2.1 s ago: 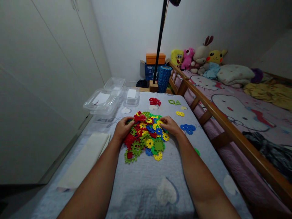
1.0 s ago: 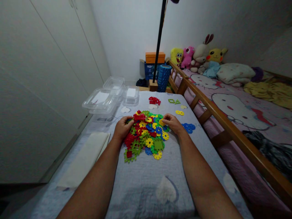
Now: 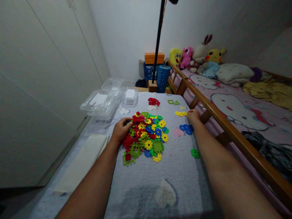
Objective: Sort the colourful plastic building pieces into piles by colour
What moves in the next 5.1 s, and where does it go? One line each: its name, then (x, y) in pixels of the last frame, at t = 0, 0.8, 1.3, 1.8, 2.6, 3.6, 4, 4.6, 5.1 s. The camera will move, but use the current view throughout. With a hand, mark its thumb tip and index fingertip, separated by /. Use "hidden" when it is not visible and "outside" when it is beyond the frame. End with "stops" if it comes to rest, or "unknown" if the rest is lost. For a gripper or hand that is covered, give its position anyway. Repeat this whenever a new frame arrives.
yellow flower-shaped disc: (162, 123) (162, 124) (173, 113) (184, 113) (185, 114) hidden hidden hidden hidden
blue flower-shaped disc: hidden hidden (164, 129) (164, 129) (164, 129) (164, 129) (164, 129) (164, 129) (170, 127)
right hand: (187, 114)/(187, 112) (162, 126)/(162, 123) (175, 114)/(176, 114) (186, 113)/(187, 113) (164, 124)/(162, 121) unknown

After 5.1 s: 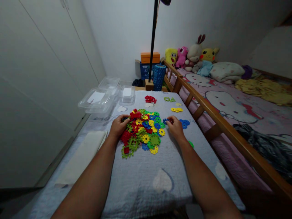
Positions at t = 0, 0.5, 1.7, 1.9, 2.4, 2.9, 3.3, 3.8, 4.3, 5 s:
blue flower-shaped disc: (166, 122) (182, 122) (182, 123) hidden hidden hidden hidden hidden hidden hidden
blue flower-shaped disc: (157, 126) (157, 126) (160, 125) (161, 124) (185, 121) (185, 122) (185, 122) hidden hidden hidden
yellow flower-shaped disc: hidden hidden hidden hidden (157, 126) (157, 126) (157, 126) (159, 126) (179, 108) (176, 110)
right hand: (168, 121)/(167, 120) (183, 120)/(183, 120) (160, 127)/(160, 124) (163, 124)/(163, 124) (187, 119)/(188, 119) unknown

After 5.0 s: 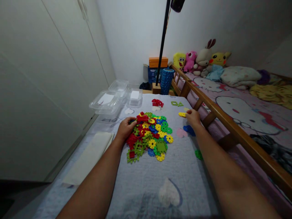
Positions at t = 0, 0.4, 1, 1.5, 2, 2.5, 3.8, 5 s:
green flower-shaped disc: (169, 130) (170, 129) (183, 131) (196, 151) (197, 152) (198, 153) (198, 153) hidden
yellow flower-shaped disc: (169, 139) (169, 139) (169, 139) (169, 139) (169, 139) (171, 139) (188, 115) (189, 116)
green flower-shaped disc: hidden hidden hidden hidden hidden hidden (167, 139) (183, 131)
right hand: (186, 115)/(185, 113) (170, 129)/(168, 126) (186, 131)/(186, 130) (199, 151)/(197, 150) (177, 141)/(175, 139) (172, 138)/(170, 138) (191, 117)/(190, 115) (184, 131)/(184, 129)

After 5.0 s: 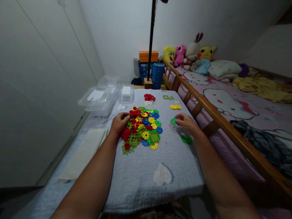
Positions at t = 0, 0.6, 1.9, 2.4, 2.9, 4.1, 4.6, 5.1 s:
green flower-shaped disc: (173, 122) (190, 136) (187, 138) hidden hidden hidden hidden hidden
olive green toothed square: (154, 137) (154, 137) (162, 115) (172, 98) hidden (170, 97) stops
green flower-shaped disc: hidden hidden (155, 111) (155, 111) (155, 111) (155, 111) (166, 108) (185, 133)
right hand: (174, 121)/(174, 119) (191, 134)/(190, 134) (166, 115)/(164, 116) (173, 97)/(173, 97) unknown

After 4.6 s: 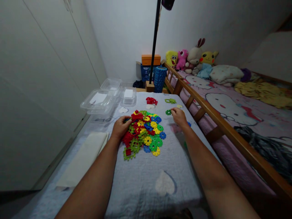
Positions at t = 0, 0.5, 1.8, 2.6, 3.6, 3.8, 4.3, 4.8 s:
green flower-shaped disc: (168, 113) (188, 139) hidden hidden hidden hidden hidden hidden
blue flower-shaped disc: (162, 136) (162, 136) (174, 126) (183, 125) hidden hidden hidden hidden
green flower-shaped disc: (160, 128) (160, 128) (160, 128) (160, 128) (173, 127) (184, 130) (194, 142) (194, 142)
right hand: (171, 111)/(168, 112) (189, 136)/(188, 136) (175, 126)/(174, 127) (183, 125)/(181, 124) (175, 128)/(173, 124) (186, 129)/(184, 128) (195, 140)/(194, 139) (173, 133)/(170, 132)

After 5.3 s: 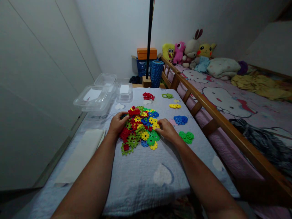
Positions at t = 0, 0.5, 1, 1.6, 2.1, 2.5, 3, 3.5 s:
yellow flower-shaped disc: (156, 127) (167, 109) (168, 108) (170, 106) hidden hidden hidden hidden
yellow flower-shaped disc: hidden (155, 121) (155, 121) (155, 121) (158, 119) (179, 104) (178, 106) hidden
right hand: (156, 129)/(156, 126) (169, 110)/(169, 108) unknown

